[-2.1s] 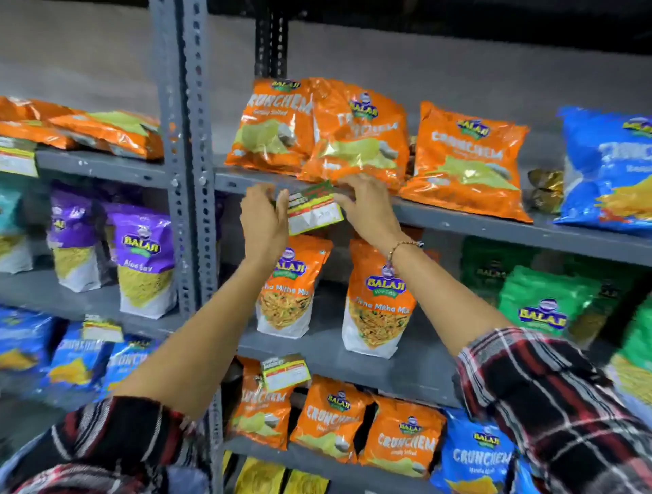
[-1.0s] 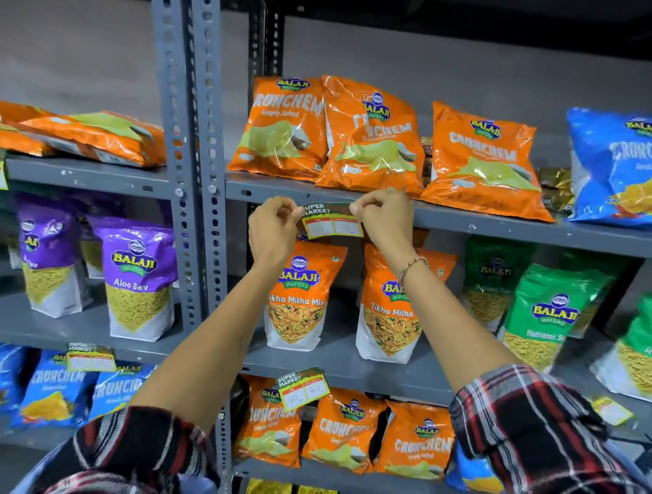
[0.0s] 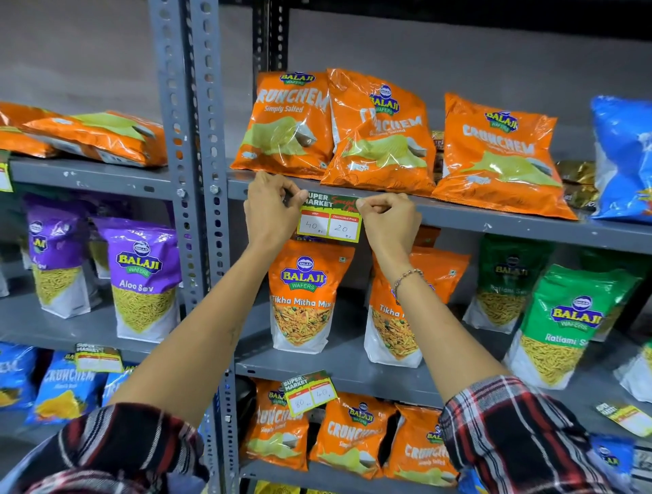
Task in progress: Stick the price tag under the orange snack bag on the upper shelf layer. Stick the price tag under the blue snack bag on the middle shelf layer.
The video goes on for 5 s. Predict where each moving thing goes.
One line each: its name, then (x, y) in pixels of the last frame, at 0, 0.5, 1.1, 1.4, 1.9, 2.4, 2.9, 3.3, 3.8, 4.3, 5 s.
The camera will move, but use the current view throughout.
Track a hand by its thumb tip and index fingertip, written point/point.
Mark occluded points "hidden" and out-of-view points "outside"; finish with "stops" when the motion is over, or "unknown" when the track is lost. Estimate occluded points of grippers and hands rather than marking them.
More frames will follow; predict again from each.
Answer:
left hand: (306, 190)/(298, 195) (330, 190)/(291, 189) (300, 187)/(289, 188) (425, 216)/(417, 217) outside outside outside outside outside outside outside
right hand: (362, 199)/(363, 203) (345, 193)/(382, 191) (377, 195)/(387, 206) (459, 224)/(459, 226) outside outside outside outside outside outside outside

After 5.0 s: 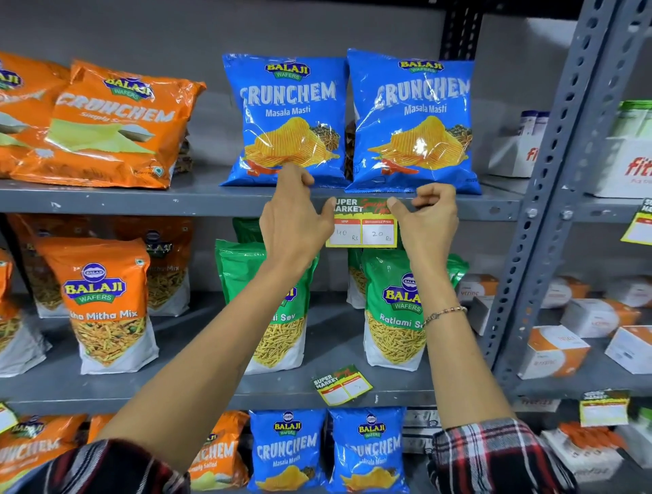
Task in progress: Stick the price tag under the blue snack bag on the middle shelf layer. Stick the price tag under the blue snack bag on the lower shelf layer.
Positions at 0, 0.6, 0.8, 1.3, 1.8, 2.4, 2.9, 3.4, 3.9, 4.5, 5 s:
yellow and green price tag: (342, 385) (342, 385) (342, 385) (342, 385) (339, 386) (341, 396) (352, 418) (355, 412) stops
left hand: (334, 197)/(309, 183) (336, 198)/(319, 196) (334, 206)/(319, 210) (328, 336)/(320, 335) (312, 380)/(311, 391) (309, 383)/(313, 383) (328, 403)/(328, 404) (334, 397)/(334, 398) (333, 398)/(334, 399) (330, 398)/(330, 401) (349, 392)/(327, 391)
right hand: (390, 196)/(416, 193) (386, 199)/(420, 206) (386, 202)/(416, 214) (368, 330)/(373, 336) (350, 369)/(351, 377) (358, 376)/(359, 371) (371, 401)/(372, 398) (374, 399)/(377, 397) (375, 400)/(376, 400) (374, 398)/(376, 397) (356, 392)/(388, 387)

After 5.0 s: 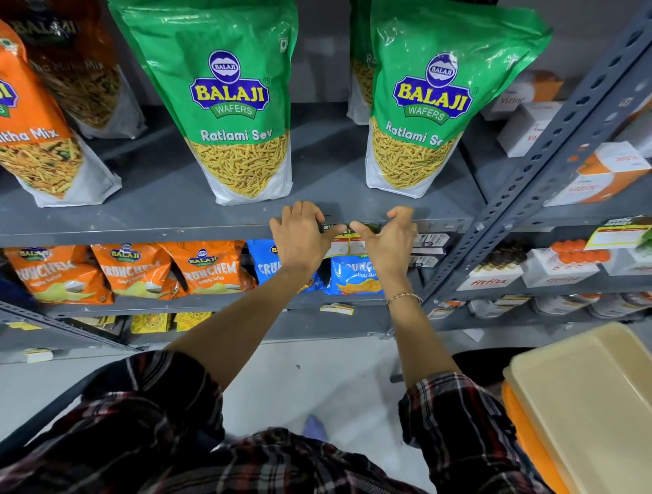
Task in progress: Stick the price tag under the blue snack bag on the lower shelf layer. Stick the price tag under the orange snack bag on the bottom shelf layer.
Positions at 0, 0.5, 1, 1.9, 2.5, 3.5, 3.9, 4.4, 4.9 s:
yellow and green price tag: outside outside outside outside outside (5, 254) stops
left hand: (344, 223)/(319, 222) (318, 227)/(318, 220) (204, 262)/(201, 264) outside outside outside outside outside outside
right hand: (352, 223)/(388, 217) (376, 223)/(400, 229) (229, 254)/(236, 259) outside outside outside outside outside outside

